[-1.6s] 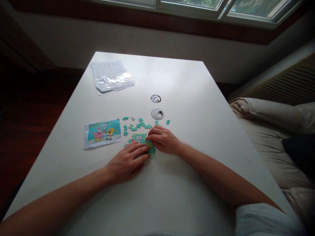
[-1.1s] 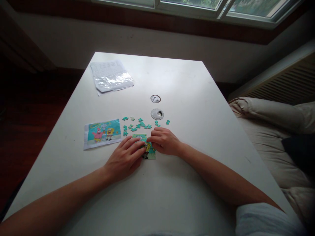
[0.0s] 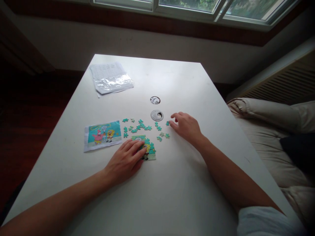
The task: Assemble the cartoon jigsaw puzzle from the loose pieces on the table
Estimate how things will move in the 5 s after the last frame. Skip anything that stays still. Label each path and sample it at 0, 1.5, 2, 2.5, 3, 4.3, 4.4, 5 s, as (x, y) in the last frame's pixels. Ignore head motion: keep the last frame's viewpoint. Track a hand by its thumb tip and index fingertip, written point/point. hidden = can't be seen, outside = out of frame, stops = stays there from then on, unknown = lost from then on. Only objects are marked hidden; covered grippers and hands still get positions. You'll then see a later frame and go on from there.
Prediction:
turquoise jigsaw piece: (168, 123) (160, 124) (160, 124) (160, 124) (160, 124) (160, 126) (160, 126) hidden
right hand: (171, 121)/(171, 119) (164, 125)/(161, 124) (165, 124)/(161, 123) (164, 124)/(161, 124) (164, 123)/(161, 123) (163, 126)/(159, 127) (163, 125)/(160, 126) (157, 129)/(156, 128)

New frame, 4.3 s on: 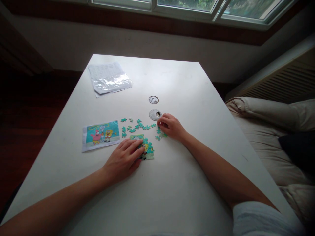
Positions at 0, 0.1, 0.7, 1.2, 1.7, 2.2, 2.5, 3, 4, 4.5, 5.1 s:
turquoise jigsaw piece: (153, 125) (153, 125) (153, 127) (149, 133) (147, 137) stops
right hand: (161, 125)/(158, 126) (161, 125)/(158, 126) (156, 128)/(154, 128) (151, 133)/(151, 134) (147, 138)/(148, 139) (148, 137)/(148, 138) (148, 137)/(149, 138) (148, 137)/(148, 138) (147, 140)/(147, 139) (148, 137)/(148, 137) (149, 137)/(148, 137)

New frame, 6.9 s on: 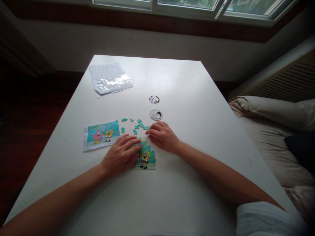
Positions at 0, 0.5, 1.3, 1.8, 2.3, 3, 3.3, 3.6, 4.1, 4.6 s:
partly assembled cartoon jigsaw puzzle: (143, 156) (141, 153) (140, 150) (141, 151) (144, 158) (143, 155) stops
pale green jigsaw piece: hidden (143, 136) (145, 139) (147, 135) (157, 121) (168, 116) (167, 117) (164, 120) hidden hidden
left hand: (137, 154)/(143, 149) (139, 157)/(143, 154) (138, 155)/(142, 151) (138, 157)/(143, 153) (141, 162)/(146, 159) (140, 160)/(147, 156) stops
right hand: (150, 136)/(146, 135) (149, 137)/(146, 137) (148, 140)/(148, 139) (152, 135)/(150, 137) (162, 123)/(158, 122) (172, 117)/(169, 116) (171, 117)/(167, 117) (169, 119)/(164, 121) (157, 129)/(154, 128) (154, 135)/(153, 133)

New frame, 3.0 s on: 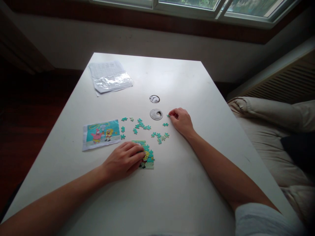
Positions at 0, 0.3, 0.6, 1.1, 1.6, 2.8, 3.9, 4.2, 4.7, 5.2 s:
turquoise jigsaw piece: (148, 127) (148, 127) (148, 127) (148, 127) (148, 127) (148, 127) (148, 130) (150, 134) (149, 136) (148, 136)
right hand: (173, 117)/(170, 116) (171, 117)/(168, 117) (169, 119)/(165, 120) (157, 128)/(154, 128) (154, 134)/(153, 133) (153, 135)/(154, 135) (152, 130)/(148, 131) (156, 130)/(148, 133) (154, 131)/(150, 133) (152, 135)/(148, 135)

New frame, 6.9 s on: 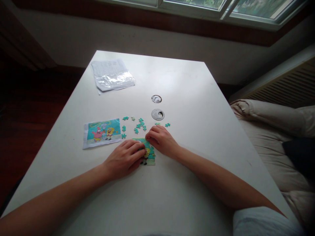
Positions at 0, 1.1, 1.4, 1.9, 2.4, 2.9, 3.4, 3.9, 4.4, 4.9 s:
right hand: (147, 138)/(147, 140) (147, 146)/(150, 148) (148, 144)/(150, 145) (150, 139)/(152, 141) (160, 123)/(159, 127) (168, 117)/(164, 119) stops

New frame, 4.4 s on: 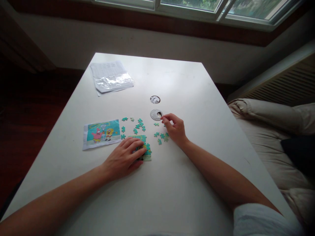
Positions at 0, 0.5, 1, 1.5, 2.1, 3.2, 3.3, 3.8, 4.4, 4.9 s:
left hand: (142, 160)/(147, 151) (142, 163)/(150, 152) (142, 166)/(150, 151) (144, 171)/(150, 151) (144, 171)/(150, 151) unknown
right hand: (164, 119)/(161, 120) (165, 119)/(162, 120) (162, 121)/(160, 123) (159, 125)/(158, 127) (157, 125)/(157, 127) (162, 137)/(160, 133) (162, 136)/(161, 133) (165, 135)/(162, 133) (172, 117)/(169, 117) (170, 126)/(167, 122)

